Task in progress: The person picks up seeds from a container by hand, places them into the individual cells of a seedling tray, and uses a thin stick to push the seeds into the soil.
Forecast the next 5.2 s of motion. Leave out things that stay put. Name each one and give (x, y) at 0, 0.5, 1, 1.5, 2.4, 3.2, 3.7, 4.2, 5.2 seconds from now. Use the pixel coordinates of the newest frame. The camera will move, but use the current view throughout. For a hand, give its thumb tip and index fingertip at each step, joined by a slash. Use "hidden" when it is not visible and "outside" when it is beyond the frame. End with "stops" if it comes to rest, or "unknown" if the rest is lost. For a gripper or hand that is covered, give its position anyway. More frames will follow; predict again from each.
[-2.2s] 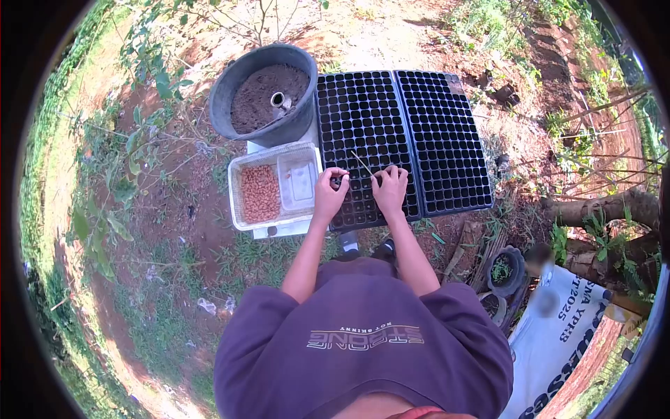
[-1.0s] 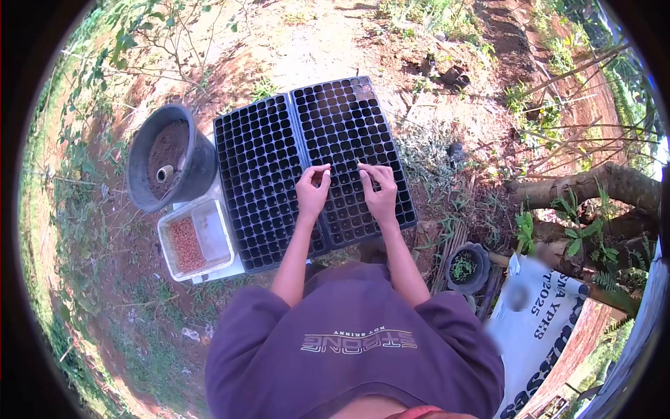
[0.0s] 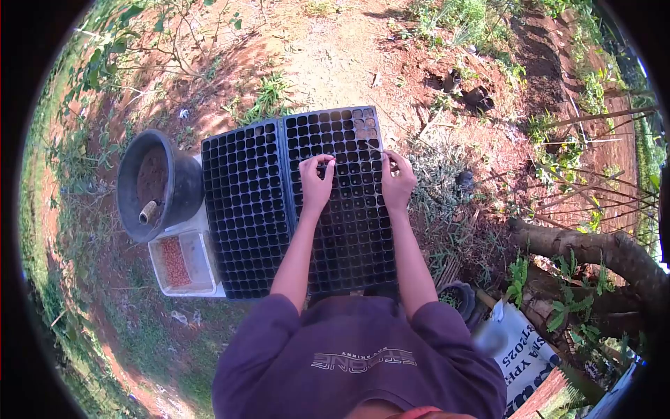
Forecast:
thin wooden stick: (381, 151) (378, 139) (376, 137) stops
reddish seed: (333, 159) (348, 140) (348, 138) (345, 137) stops
left hand: (333, 164)/(331, 161) (348, 149)/(344, 145) (347, 147)/(344, 143) (343, 146)/(340, 142) stops
right hand: (385, 157)/(386, 152) (378, 143)/(379, 136) (377, 141)/(378, 135) stops

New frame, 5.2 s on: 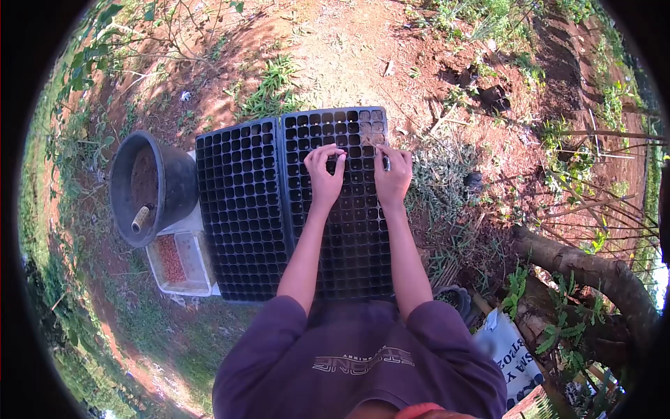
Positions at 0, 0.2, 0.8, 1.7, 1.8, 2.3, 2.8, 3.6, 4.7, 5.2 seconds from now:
thin wooden stick: (378, 148) (377, 147) (378, 146) (377, 145) (376, 143) (386, 147) (396, 148) (380, 149) stops
reddish seed: (344, 153) (345, 153) (343, 153) (345, 152) (344, 152) (354, 144) (368, 139) stops
left hand: (343, 157)/(340, 153) (343, 157)/(341, 153) (342, 156)/(339, 152) (344, 157)/(341, 154) (344, 157)/(341, 152) (353, 149)/(349, 145) (364, 143)/(362, 140) (342, 144)/(341, 137) stops
right hand: (379, 153)/(380, 147) (378, 151)/(378, 145) (379, 150)/(380, 145) (379, 148)/(379, 143) (378, 148)/(379, 142) (388, 154)/(390, 148) (398, 156)/(402, 151) (382, 156)/(382, 149) stops

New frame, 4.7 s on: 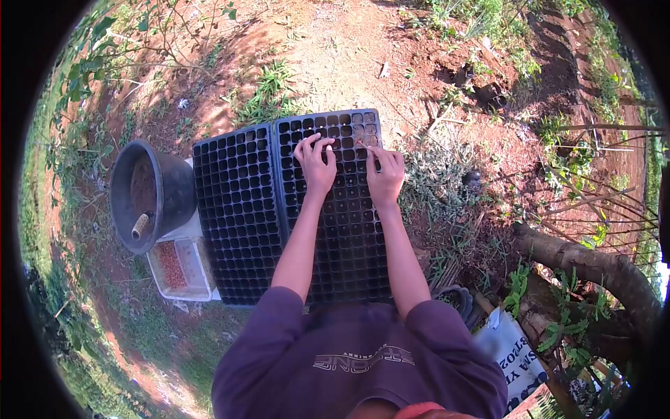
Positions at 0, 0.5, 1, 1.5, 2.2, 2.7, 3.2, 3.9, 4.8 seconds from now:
left hand: (330, 148)/(330, 142) (330, 147)/(332, 141) (329, 147)/(331, 141) (330, 149)/(332, 142) (331, 151)/(332, 144) (336, 153)/(338, 144) (338, 155)/(339, 147) stops

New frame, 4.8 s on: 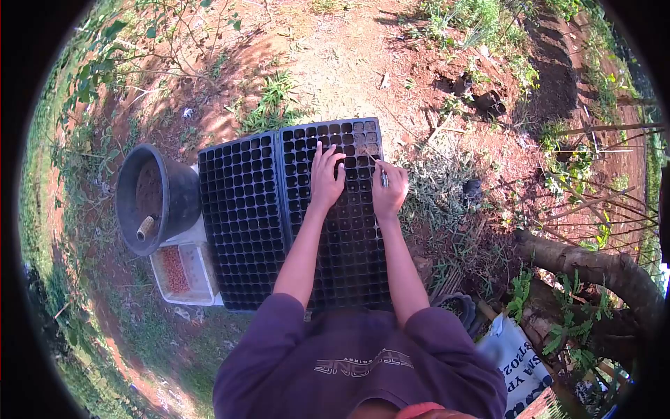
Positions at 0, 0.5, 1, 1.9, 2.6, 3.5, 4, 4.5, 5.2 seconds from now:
thin wooden stick: (375, 160) (384, 159) (388, 159) (357, 277) (266, 294) (234, 264) stops
left hand: (342, 165)/(343, 156) (340, 164)/(342, 156) (339, 166)/(341, 157) (292, 288)/(292, 281) (223, 308)/(222, 302) (210, 281)/(209, 276) (212, 280)/(210, 274) (174, 279)/(172, 273) (179, 262)/(179, 254)
right hand: (378, 168)/(379, 161) (391, 160)/(391, 157) (391, 165)/(394, 161) (368, 286)/(369, 280) (271, 310)/(270, 305) (234, 278)/(236, 277) (235, 279)/(237, 278) (198, 284)/(196, 280) (186, 273)/(183, 266)

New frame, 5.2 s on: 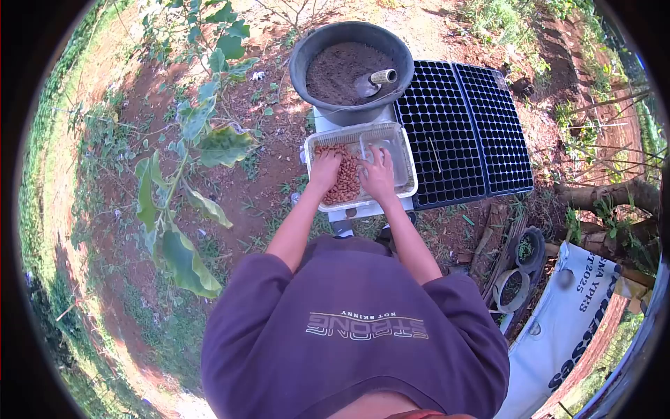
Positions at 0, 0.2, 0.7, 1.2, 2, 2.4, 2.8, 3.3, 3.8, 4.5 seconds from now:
small bunch of reddish seeds: hidden hidden hidden hidden hidden hidden (349, 151) (368, 148) (381, 154) (420, 152)
left hand: (335, 168)/(338, 158) (335, 166)/(339, 155) (336, 171)/(337, 156) (336, 162)/(338, 154) (335, 166)/(336, 157) (337, 170)/(337, 160) (350, 155)/(348, 152) (367, 153)/(364, 148) (379, 158)/(375, 152) (424, 155)/(419, 153)
right hand: (363, 170)/(360, 161) (357, 167)/(353, 161) (357, 166)/(355, 161) (356, 165)/(353, 164) (354, 165)/(353, 162) (352, 166)/(348, 160) (355, 158)/(355, 150) (374, 154)/(374, 147) (384, 159)/(383, 153) (432, 169)/(438, 162)

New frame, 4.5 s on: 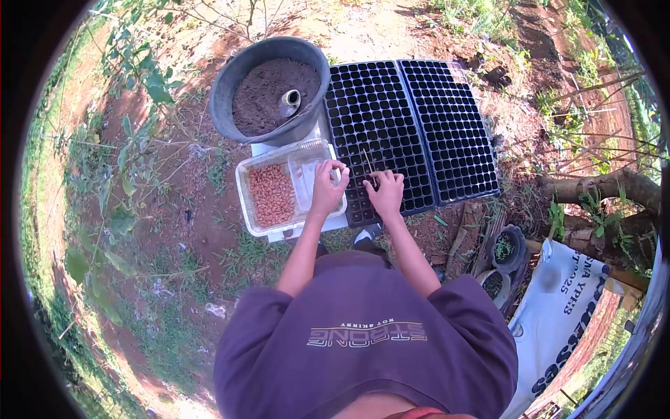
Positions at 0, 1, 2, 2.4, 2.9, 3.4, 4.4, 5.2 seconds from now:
thin wooden stick: (371, 167) (427, 151) (491, 128) (488, 104) (477, 77) (471, 73) stops
small bunch of reddish seeds: (343, 170) (389, 152) (455, 139) (448, 107) (446, 80) (443, 76) stops
left hand: (348, 172)/(343, 171) (396, 152)/(391, 150) (458, 140)/(454, 139) (453, 107)/(450, 105) (447, 81)/(446, 79) (445, 78)/(443, 74) stops
right hand: (365, 183)/(373, 175) (419, 165)/(421, 156) (497, 131)/(497, 127) (494, 108)/(493, 104) (481, 80)/(480, 75) stops

